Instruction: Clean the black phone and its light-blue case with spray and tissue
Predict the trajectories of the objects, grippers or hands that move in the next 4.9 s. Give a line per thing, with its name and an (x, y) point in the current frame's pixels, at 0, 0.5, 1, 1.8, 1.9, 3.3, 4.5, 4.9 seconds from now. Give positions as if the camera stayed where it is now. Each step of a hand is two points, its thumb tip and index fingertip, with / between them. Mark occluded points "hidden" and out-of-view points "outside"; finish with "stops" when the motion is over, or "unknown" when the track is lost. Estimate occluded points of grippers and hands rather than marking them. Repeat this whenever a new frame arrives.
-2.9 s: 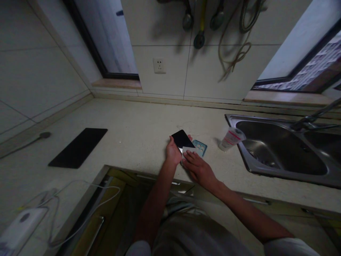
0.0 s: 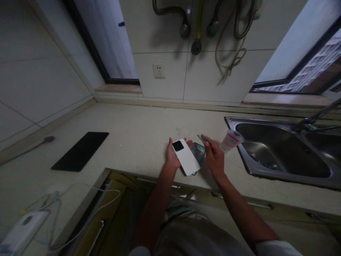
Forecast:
black phone with white back: (186, 156) (184, 152) (183, 154) (184, 153) (185, 152) (187, 160) (188, 163) (180, 151)
white tissue: (203, 139) (187, 156) (186, 145) (182, 156) (183, 157) (184, 140) hidden (177, 155)
left hand: (171, 138)/(186, 139) (171, 139)/(185, 139) (173, 138)/(188, 138) (169, 139)/(186, 138) (170, 139)/(186, 138) (174, 138)/(188, 138) (171, 140)/(189, 139) (163, 141)/(178, 138)
right hand: (205, 145)/(201, 138) (186, 176)/(179, 165) (181, 163)/(183, 145) (181, 182)/(176, 162) (182, 183)/(177, 163) (179, 157)/(179, 142) (181, 151)/(171, 144) (180, 170)/(171, 160)

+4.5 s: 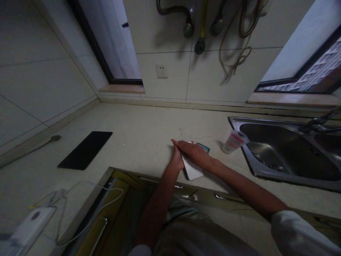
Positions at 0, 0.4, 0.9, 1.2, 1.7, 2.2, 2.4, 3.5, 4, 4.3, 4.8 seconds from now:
black phone with white back: (191, 164) (183, 151) (183, 153) (185, 153) (185, 154) (187, 157) (188, 158) (189, 165) (182, 151) (183, 154) (185, 156)
white tissue: hidden (178, 155) (192, 157) (185, 163) (191, 159) (191, 150) (190, 144) hidden (189, 160) (194, 160) (208, 165)
left hand: (173, 139)/(192, 139) (165, 140)/(180, 137) (166, 140)/(180, 138) (167, 140)/(181, 138) (168, 140)/(182, 138) (172, 139)/(188, 138) (173, 139)/(190, 139) (170, 139)/(186, 141) (165, 140)/(176, 138) (167, 140)/(178, 139) (168, 140)/(181, 138)
right hand: (184, 151)/(174, 144) (182, 170)/(173, 160) (198, 171)/(188, 161) (187, 177)/(174, 173) (200, 169)/(189, 164) (196, 159)/(188, 150) (194, 155)/(187, 144) unknown

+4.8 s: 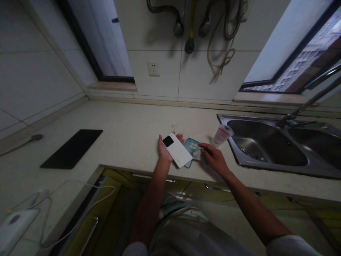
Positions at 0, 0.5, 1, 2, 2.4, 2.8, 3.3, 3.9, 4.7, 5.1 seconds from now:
black phone with white back: (177, 150) (179, 151) (180, 150) (181, 151) (186, 152) (189, 152) (186, 150) (183, 147) (178, 138) (179, 140)
light-blue phone case: (190, 149) (190, 149) (190, 149) (190, 149) (190, 149) (190, 149) (190, 149) (191, 142) hidden hidden
white tissue: (197, 154) (196, 160) (203, 155) (213, 147) (217, 144) stops
left hand: (161, 135)/(173, 133) (163, 134)/(177, 134) (172, 138)/(176, 135) (184, 145)/(179, 136) (188, 146)/(186, 138) (189, 146)/(187, 137) (186, 145)/(183, 136) (182, 144)/(175, 133) (175, 136)/(173, 139) (176, 137)/(173, 140)
right hand: (203, 151)/(197, 145) (186, 165)/(187, 153) (181, 165)/(185, 155) (210, 149)/(210, 142) (213, 153)/(211, 144) (197, 155)/(195, 145) (197, 146)/(197, 143) (186, 143)/(185, 138) (185, 149)/(183, 145) (185, 152)/(183, 150)

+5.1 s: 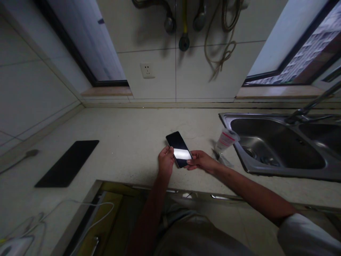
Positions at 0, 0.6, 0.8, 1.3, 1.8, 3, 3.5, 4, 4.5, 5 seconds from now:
black phone with white back: (179, 149) (180, 151) (181, 152) (182, 157) (181, 159) (179, 157) (171, 155) (170, 157) (168, 159) (168, 159)
light-blue phone case: hidden hidden hidden (187, 154) (187, 156) (185, 156) (179, 158) (173, 159) (168, 161) (168, 161)
left hand: (175, 147)/(173, 149) (178, 148)/(177, 147) (179, 149)/(178, 148) (176, 145)/(174, 151) (171, 142)/(172, 147) (188, 155)/(172, 142) (177, 154)/(164, 141) (177, 152)/(166, 143) (156, 155)/(153, 162) (159, 154)/(156, 156)
right hand: (186, 163)/(185, 159) (187, 164)/(184, 160) (186, 161)/(186, 160) (187, 168)/(186, 165) (187, 170)/(184, 165) (185, 172)/(187, 172) (193, 152)/(190, 150) (198, 157)/(193, 152) (224, 158)/(229, 169) (216, 164)/(222, 174)

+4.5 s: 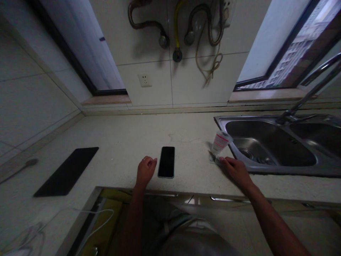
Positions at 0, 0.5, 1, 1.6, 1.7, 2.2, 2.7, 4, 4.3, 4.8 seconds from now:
black phone with white back: (167, 162) (167, 162) (169, 159) (175, 159) (173, 158) (173, 156) (175, 155) (177, 158) (177, 148) (177, 149)
light-blue phone case: (167, 164) (167, 164) hidden hidden hidden (179, 156) (181, 153) (182, 157) (182, 147) (181, 148)
left hand: (155, 159)/(152, 166) (158, 158)/(155, 160) (175, 160)/(164, 148) (180, 156)/(168, 146) (179, 156)/(167, 145) (178, 152)/(165, 144) unknown
right hand: (220, 159)/(225, 169) (212, 164)/(219, 175) (185, 161)/(192, 168) (184, 163)/(181, 160) (184, 164)/(180, 161) (184, 167)/(181, 163) (185, 169)/(179, 164) (185, 176)/(181, 169) (188, 164)/(182, 156) (188, 165)/(180, 155)

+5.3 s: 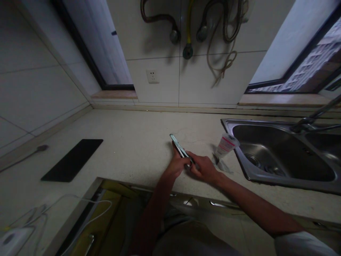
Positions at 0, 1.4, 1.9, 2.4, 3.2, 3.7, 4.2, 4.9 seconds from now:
black phone with white back: (179, 149) (179, 159) (169, 147) (161, 150) (158, 153) stops
light-blue phone case: (180, 147) (181, 150) (190, 143) (188, 148) (186, 159) stops
left hand: (190, 162)/(179, 141) (181, 167)/(182, 152) (174, 154)/(166, 144) (167, 157)/(157, 148) (167, 158)/(157, 150) (166, 157)/(158, 150) (165, 157)/(156, 150) (203, 143)/(195, 137)
right hand: (191, 165)/(184, 152) (196, 164)/(187, 155) (205, 145)/(205, 144) (198, 154)/(200, 143) (195, 162)/(200, 169) (191, 164)/(198, 172) (224, 153)/(222, 157) (224, 139)/(224, 135)

